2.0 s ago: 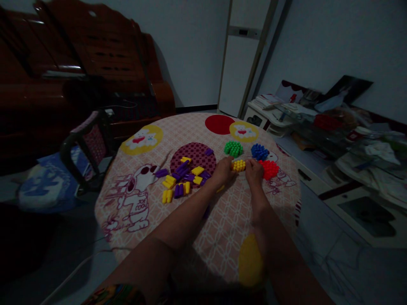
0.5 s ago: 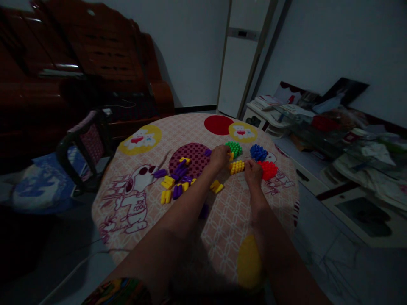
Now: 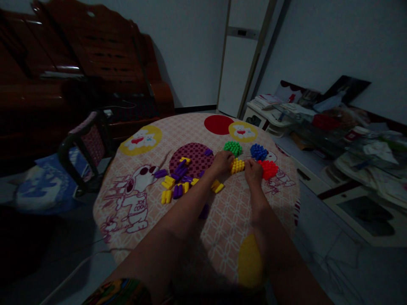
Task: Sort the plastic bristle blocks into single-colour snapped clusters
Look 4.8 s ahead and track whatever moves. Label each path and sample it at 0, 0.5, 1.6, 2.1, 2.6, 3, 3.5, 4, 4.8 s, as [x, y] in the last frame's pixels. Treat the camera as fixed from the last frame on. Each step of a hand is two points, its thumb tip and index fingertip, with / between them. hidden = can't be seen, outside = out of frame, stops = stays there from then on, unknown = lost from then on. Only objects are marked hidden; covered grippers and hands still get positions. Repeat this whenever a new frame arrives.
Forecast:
yellow bristle block: [185, 160] hidden [229, 164] [228, 162] hidden hidden hidden hidden hidden
yellow bristle block: [186, 186] [186, 186] [186, 186] [186, 186] [186, 186] [189, 186] [218, 170] [241, 165] [241, 167]
left hand: [232, 157]/[233, 161] [192, 153]/[189, 150] [225, 164]/[226, 163] [225, 164]/[226, 158] [183, 180]/[183, 176] [190, 190]/[191, 182] [217, 174]/[222, 171] [243, 176]/[243, 173] [245, 172]/[239, 163]

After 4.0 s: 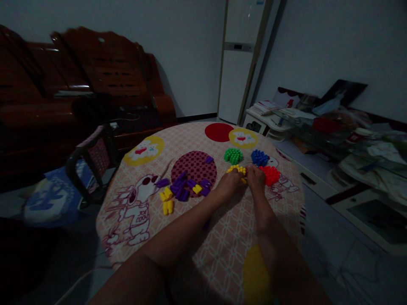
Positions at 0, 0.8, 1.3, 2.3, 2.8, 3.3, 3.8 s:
yellow bristle block: [166, 194] [166, 194] [166, 194] [167, 196] [167, 197] [234, 179] [236, 179]
left hand: [245, 182]/[245, 179] [247, 179]/[241, 170] [243, 181]/[237, 163] [174, 191]/[168, 193] [171, 191]/[169, 191] [230, 180]/[234, 179] [233, 180]/[237, 179]

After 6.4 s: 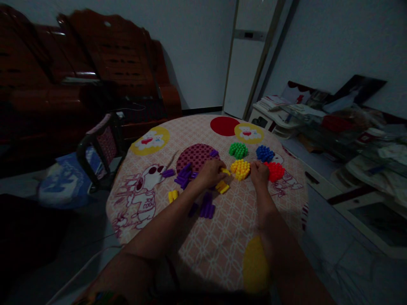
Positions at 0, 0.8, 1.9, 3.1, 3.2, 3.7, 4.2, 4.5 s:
yellow bristle block: [223, 187] [223, 187] [225, 172] hidden hidden hidden hidden hidden
yellow bristle block: [173, 196] [173, 196] [173, 196] [173, 196] [173, 196] [182, 187] [226, 177] [231, 175]
left hand: [224, 174]/[225, 171] [231, 176]/[235, 168] [224, 175]/[227, 169] [181, 178]/[182, 177] [176, 188]/[175, 187] [182, 188]/[185, 184] [229, 171]/[226, 171] [229, 170]/[225, 164]

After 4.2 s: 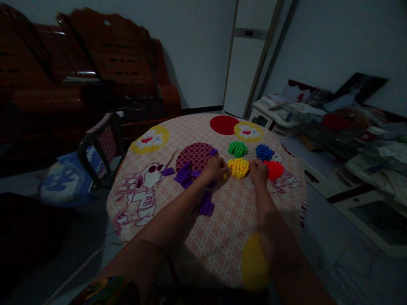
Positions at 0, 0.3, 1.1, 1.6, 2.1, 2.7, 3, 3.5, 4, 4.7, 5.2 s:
purple bristle block: hidden hidden hidden hidden hidden hidden [189, 176] [234, 190] [249, 185] [255, 184] [255, 185]
purple bristle block: hidden hidden hidden hidden hidden hidden hidden [184, 172] [185, 170] [186, 167] [198, 164]
left hand: [228, 169]/[225, 170] [228, 168]/[224, 163] [230, 168]/[227, 171] [218, 158]/[219, 159] [191, 156]/[192, 156] [190, 176]/[186, 175] [192, 176]/[194, 174] [231, 190]/[233, 188] [201, 165]/[203, 163] [185, 168]/[187, 165] [198, 166]/[197, 165]
right hand: [251, 161]/[250, 168] [251, 161]/[249, 167] [251, 161]/[249, 167] [252, 161]/[250, 166] [250, 176]/[248, 183] [246, 178]/[245, 186] [246, 177]/[244, 185] [235, 191]/[233, 188] [251, 186]/[250, 186] [258, 186]/[256, 187] [257, 186]/[256, 187]

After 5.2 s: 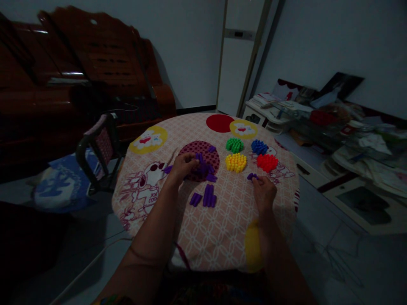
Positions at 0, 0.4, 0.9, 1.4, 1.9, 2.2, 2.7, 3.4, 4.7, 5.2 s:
purple bristle block: [199, 159] [197, 160] [196, 167] [222, 176] [250, 181] [249, 181] [248, 180] [251, 179] hidden hidden
left hand: [199, 162]/[197, 161] [197, 158]/[194, 160] [198, 174]/[196, 171] [223, 172]/[220, 172] [250, 181]/[248, 179] [249, 191]/[249, 179] [249, 187]/[247, 181] [253, 186]/[251, 178] [211, 186]/[205, 184] [207, 178]/[207, 175]

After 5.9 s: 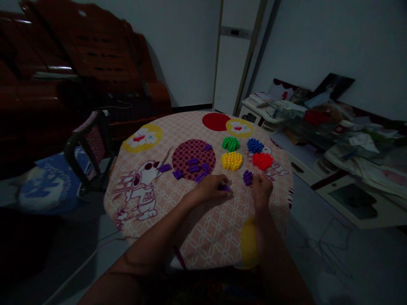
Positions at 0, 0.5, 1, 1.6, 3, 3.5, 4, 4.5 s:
purple bristle block: [226, 188] [240, 173] [243, 176] [245, 177] hidden hidden hidden hidden
purple bristle block: [201, 178] [201, 178] [201, 178] [201, 178] [223, 168] [244, 172] [242, 174] hidden
left hand: [226, 195]/[227, 186] [243, 174]/[242, 175] [243, 183]/[244, 176] [248, 185]/[244, 178] [221, 173]/[225, 168] [239, 175]/[245, 171] [237, 175]/[243, 168] [188, 159]/[188, 156]

